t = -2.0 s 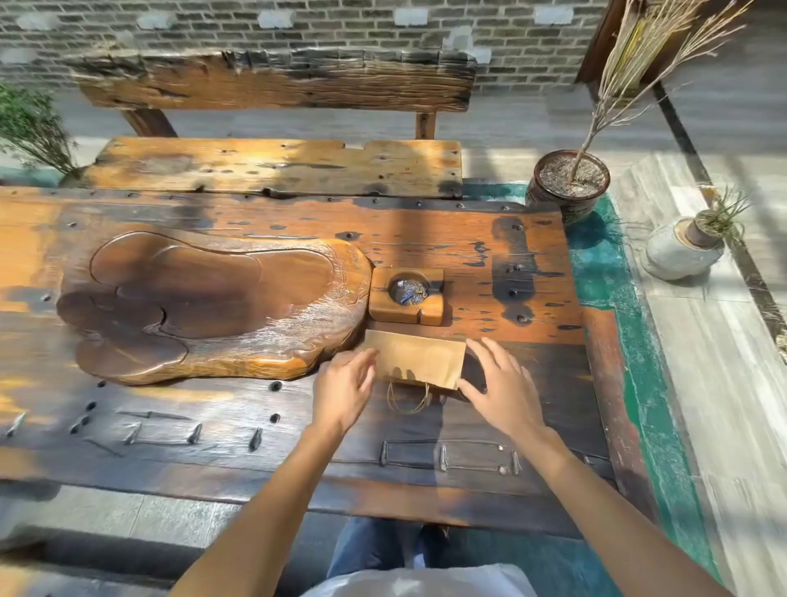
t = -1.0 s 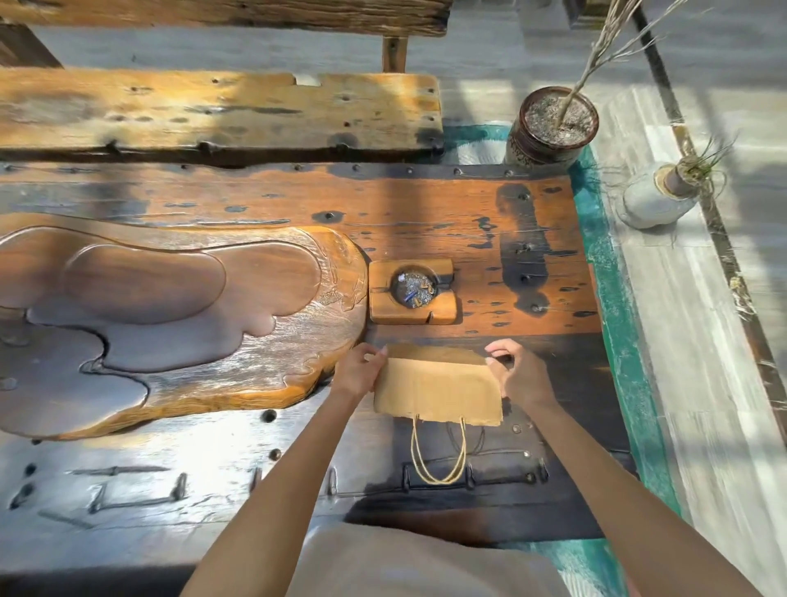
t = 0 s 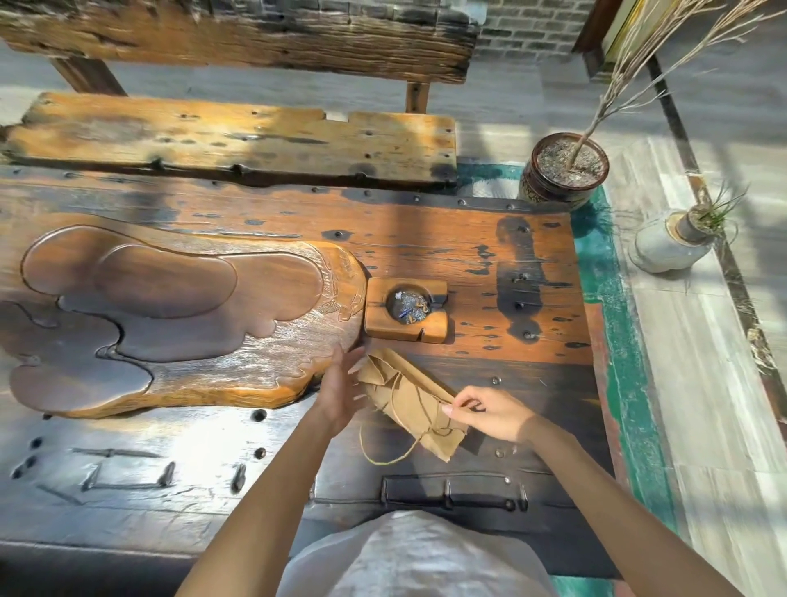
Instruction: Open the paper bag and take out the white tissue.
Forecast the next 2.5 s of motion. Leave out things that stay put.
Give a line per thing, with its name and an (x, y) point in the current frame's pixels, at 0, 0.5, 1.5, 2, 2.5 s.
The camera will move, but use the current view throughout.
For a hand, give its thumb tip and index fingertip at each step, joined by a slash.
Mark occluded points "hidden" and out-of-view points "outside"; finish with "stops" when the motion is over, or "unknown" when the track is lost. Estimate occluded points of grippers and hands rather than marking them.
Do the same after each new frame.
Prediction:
brown paper bag: (412, 404) (403, 395) (406, 393) (390, 395) (415, 403)
left hand: (337, 342)/(368, 351) (375, 415)/(399, 407) (382, 417)/(395, 426) (381, 416)/(389, 425) (387, 416)/(395, 429)
right hand: (441, 406)/(450, 410) (426, 411)/(439, 442) (440, 416)/(438, 433) (438, 424)/(427, 424) (440, 419)/(438, 417)

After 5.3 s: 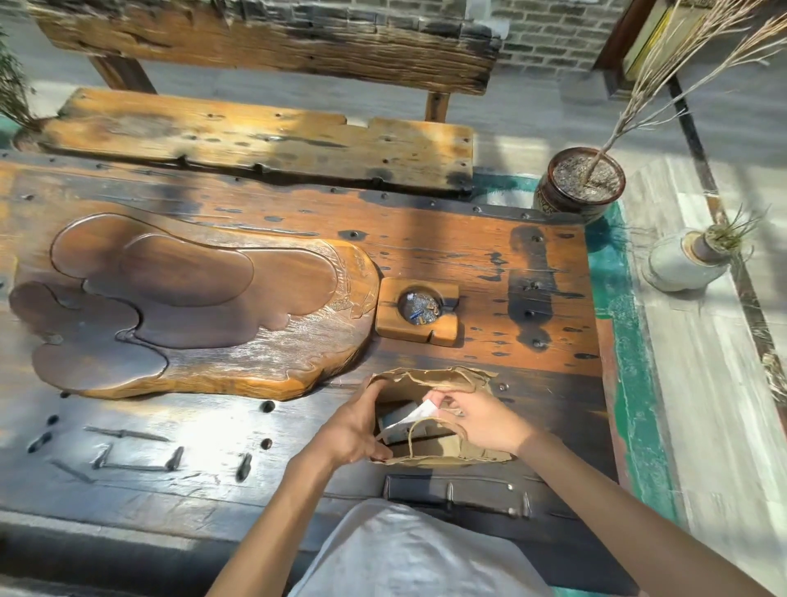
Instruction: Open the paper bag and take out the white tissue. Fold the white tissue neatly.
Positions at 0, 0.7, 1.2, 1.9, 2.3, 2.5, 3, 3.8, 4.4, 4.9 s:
brown paper bag: (437, 421) outside stops
white tissue: (408, 420) (474, 303) (500, 172) (503, 140) (507, 228) (498, 240) (551, 205) (539, 199) (535, 214) (541, 187)
left hand: (402, 461)/(396, 384) (395, 320)/(397, 312) (533, 242)/(498, 237) (535, 226)/(510, 187) (500, 173)/(501, 180) (500, 195)/(498, 172) (471, 123)/(522, 137) (453, 143)/(483, 126) (406, 173)/(487, 178) (542, 107)/(518, 123)
right hand: (438, 415)/(440, 425) (523, 268)/(511, 274) (518, 171)/(516, 174) (527, 143)/(547, 154) (608, 91)/(612, 71) (596, 155)/(518, 168) (617, 134)/(587, 120) (613, 177)/(606, 103) (686, 85)/(639, 75) (606, 145)/(615, 93)

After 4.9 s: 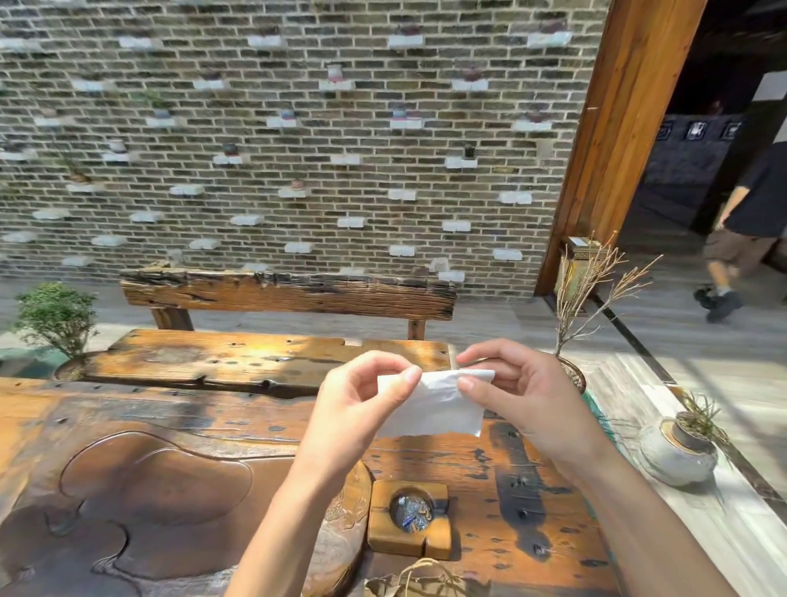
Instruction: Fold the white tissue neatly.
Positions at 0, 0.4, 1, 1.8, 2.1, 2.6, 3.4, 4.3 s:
white tissue: (434, 402) (450, 386) (437, 402) (441, 373) (442, 374) (437, 383) (440, 438) (492, 555)
left hand: (420, 375)/(419, 376) (453, 372)/(447, 380) (420, 356)/(411, 365) (435, 328)/(438, 348) (428, 324)/(439, 336) (412, 325)/(426, 358) (412, 382)/(420, 407) outside
right hand: (461, 382)/(459, 362) (450, 377)/(448, 377) (473, 372)/(472, 382) (450, 351)/(441, 365) (443, 344)/(434, 353) (452, 328)/(460, 379) (440, 408)/(421, 415) (483, 522)/(484, 533)

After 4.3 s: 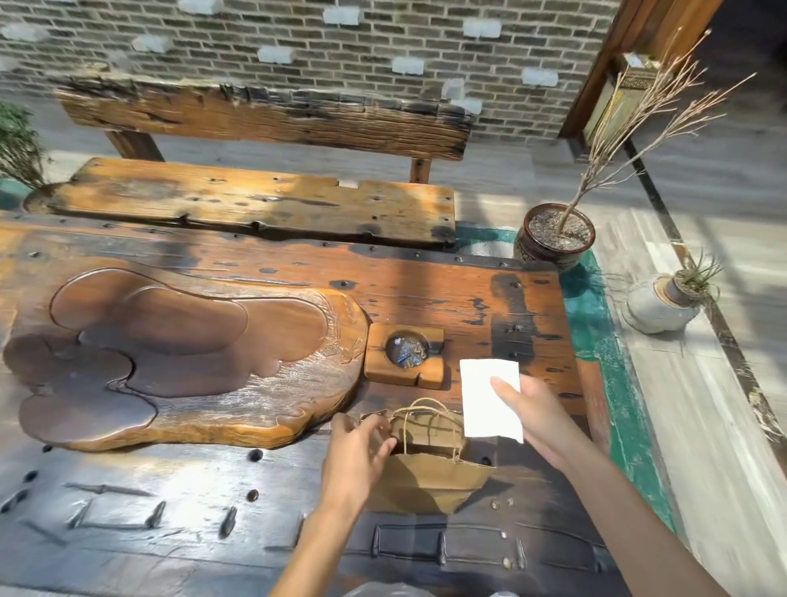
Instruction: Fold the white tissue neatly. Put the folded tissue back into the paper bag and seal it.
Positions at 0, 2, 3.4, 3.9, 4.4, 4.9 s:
brown paper bag: (424, 465) (425, 454) (431, 452) (429, 449) (430, 450) (435, 453)
white tissue: (491, 399) (432, 472) hidden (441, 457) stops
small white cup: hidden (397, 460) (399, 466) (402, 457) (407, 470) (411, 468)
left hand: (394, 439)/(389, 429) (410, 501)/(371, 407) (414, 502)/(374, 407) stops
right hand: (486, 372)/(483, 379) (431, 465)/(434, 465) (408, 476)/(416, 471) (408, 477)/(407, 479) (424, 481)/(419, 488) (439, 406)/(438, 409)

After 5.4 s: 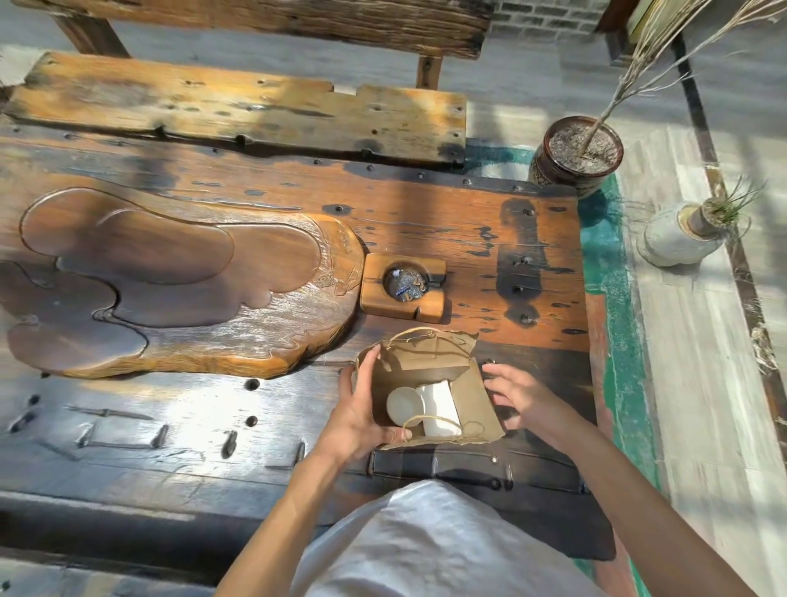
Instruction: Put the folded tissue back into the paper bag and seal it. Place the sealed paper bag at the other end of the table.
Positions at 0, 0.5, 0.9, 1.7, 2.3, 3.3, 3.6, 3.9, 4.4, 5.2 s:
brown paper bag: (430, 391) (431, 394) (422, 402) (415, 392) (408, 415) (414, 403) (433, 349) (470, 290) (557, 127) outside
left hand: (409, 442)/(380, 343) (412, 410)/(378, 340) (362, 369)/(388, 392) (396, 414)/(403, 381) (376, 411)/(394, 400) (363, 370)/(367, 372) (367, 293)/(365, 289) (380, 229)/(383, 239) outside unknown
right hand: (485, 382)/(477, 371) (492, 360)/(470, 382) (491, 357)/(473, 384) (420, 413)/(422, 387) (443, 416)/(437, 412) (464, 370)/(467, 379) (496, 296)/(498, 300) (563, 218)/(586, 193) outside outside

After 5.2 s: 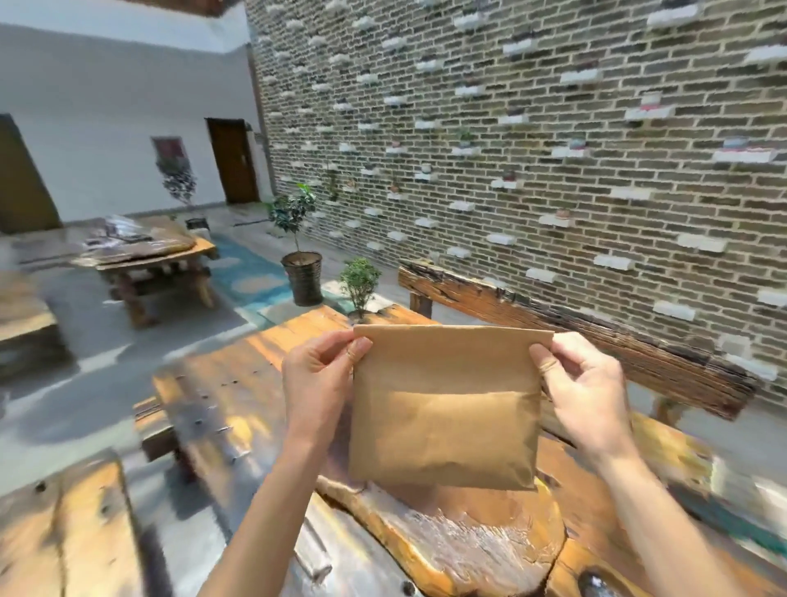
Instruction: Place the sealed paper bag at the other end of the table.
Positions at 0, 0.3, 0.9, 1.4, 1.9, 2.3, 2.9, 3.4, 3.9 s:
brown paper bag: (446, 406) (290, 384) (162, 340) (186, 330) (229, 315) (217, 324) (238, 340) (255, 356) (257, 357)
left hand: (361, 341)/(363, 334) (217, 338)/(213, 328) (110, 314)/(105, 304) (167, 304)/(167, 312) (227, 322)/(229, 330) (230, 321)/(222, 323) (247, 329)/(245, 335) (248, 351)/(257, 354) (255, 355)/(261, 358)
right hand: (524, 346)/(514, 349) (367, 320)/(356, 323) (210, 298)/(209, 302) (214, 314)/(220, 316) (212, 324)/(213, 326) (225, 311)/(235, 310) (260, 340)/(259, 345) (261, 357)/(265, 362) (263, 359)/(266, 357)

